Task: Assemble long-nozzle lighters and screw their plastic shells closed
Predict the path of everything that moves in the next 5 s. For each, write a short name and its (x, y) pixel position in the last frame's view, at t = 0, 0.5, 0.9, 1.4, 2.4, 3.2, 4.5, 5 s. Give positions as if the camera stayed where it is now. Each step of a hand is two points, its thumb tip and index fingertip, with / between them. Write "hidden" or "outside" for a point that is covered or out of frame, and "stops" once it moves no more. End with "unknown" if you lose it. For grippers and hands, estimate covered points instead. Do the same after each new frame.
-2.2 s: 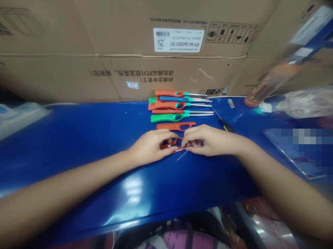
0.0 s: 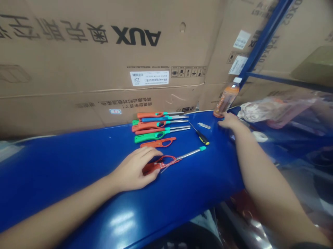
open orange lighter body with long nozzle: (163, 164) (163, 163) (162, 163) (163, 164) (163, 164) (163, 164) (158, 166) (157, 167)
teal plastic trigger: hidden hidden (182, 129) (170, 140) (162, 146) (161, 152) (162, 164) (162, 163)
left hand: (157, 169)/(163, 157) (155, 169)/(163, 158) (156, 167)/(163, 156) (157, 158)/(160, 152) (162, 153)/(161, 152) (158, 149)/(159, 153) (157, 171)/(158, 164) (156, 172)/(157, 164)
right hand: (219, 123)/(218, 117) (212, 121)/(211, 118) (176, 132)/(176, 128) (166, 143)/(162, 141) (158, 152)/(163, 144) (166, 152)/(167, 154) (171, 164)/(172, 167) (170, 163)/(174, 167)

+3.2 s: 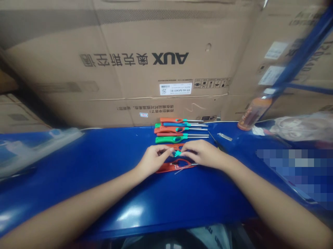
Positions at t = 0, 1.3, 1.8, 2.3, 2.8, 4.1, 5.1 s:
open orange lighter body with long nozzle: (177, 165) (173, 166) (172, 166) (171, 167) (171, 166) (169, 163) (177, 160)
teal plastic trigger: (177, 154) (177, 163) (175, 163) (175, 164) (175, 163) (173, 163) (178, 159)
left hand: (175, 150)/(175, 154) (172, 169)/(174, 164) (170, 170)/(173, 164) (170, 170)/(172, 164) (171, 170)/(174, 161) (172, 165)/(171, 166) (171, 169)/(180, 163)
right hand: (182, 154)/(183, 156) (185, 166)/(185, 169) (185, 165)/(188, 170) (186, 165)/(186, 170) (184, 165)/(187, 170) (178, 165)/(172, 160) (184, 158)/(180, 155)

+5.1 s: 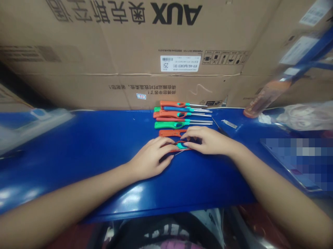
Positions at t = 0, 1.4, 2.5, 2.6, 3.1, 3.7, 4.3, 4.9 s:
small silvery lever strip: (229, 124) (229, 124) (225, 122) (223, 117) (174, 137) (168, 134) (172, 141) (173, 143)
left hand: (172, 156)/(181, 151) (170, 152)/(179, 150) (171, 151)/(178, 146) (170, 150)/(177, 145) (168, 143)/(172, 141) (166, 138)/(168, 134) (168, 141)/(170, 144) (170, 143)/(173, 144)
right hand: (186, 145)/(182, 142) (194, 147)/(195, 148) (228, 126)/(226, 123) (223, 122)/(223, 119) (170, 148)/(178, 138) (180, 148)/(181, 147) (176, 145)/(180, 145) (176, 146)/(179, 148)

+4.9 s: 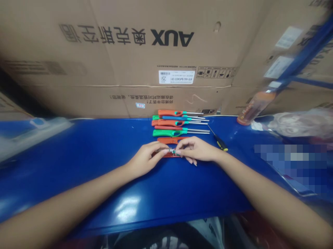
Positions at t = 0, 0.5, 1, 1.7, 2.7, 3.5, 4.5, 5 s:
right hand: (175, 153)/(177, 155) (175, 154)/(179, 156) (175, 153)/(178, 156) (172, 152)/(177, 152) (172, 149)/(175, 150) (172, 147)/(176, 150) (172, 149)/(178, 153) (171, 146)/(177, 153)

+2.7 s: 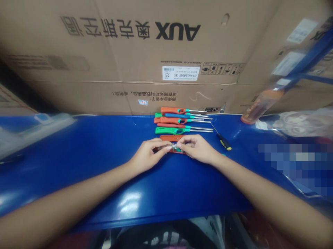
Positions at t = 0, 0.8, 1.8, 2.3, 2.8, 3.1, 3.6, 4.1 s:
right hand: (174, 146)/(177, 148) (174, 145)/(178, 148) (175, 147)/(180, 151) (174, 144)/(179, 151) (174, 143)/(177, 146) (178, 151)/(172, 141) (180, 152)/(173, 146) (180, 164)/(168, 149)

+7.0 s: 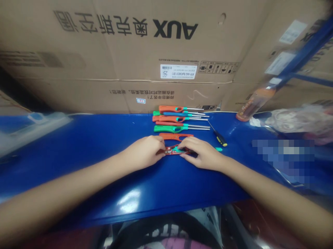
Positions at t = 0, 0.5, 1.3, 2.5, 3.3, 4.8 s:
open orange lighter body with long nozzle: (173, 151) (176, 149) (180, 150) (180, 150) (181, 150) (183, 151)
orange lighter shell half: (174, 137) (174, 137) (174, 137) (175, 131) (180, 141) (183, 145)
left hand: (165, 154)/(164, 156) (174, 149)/(178, 146) (177, 150)/(179, 147) (167, 151)/(170, 149) (168, 151)/(173, 143) (172, 152)/(175, 146)
right hand: (183, 155)/(178, 152) (186, 150)/(185, 152) (194, 149)/(195, 152) (190, 138)/(184, 137) (189, 149)/(185, 139) (189, 154)/(186, 145)

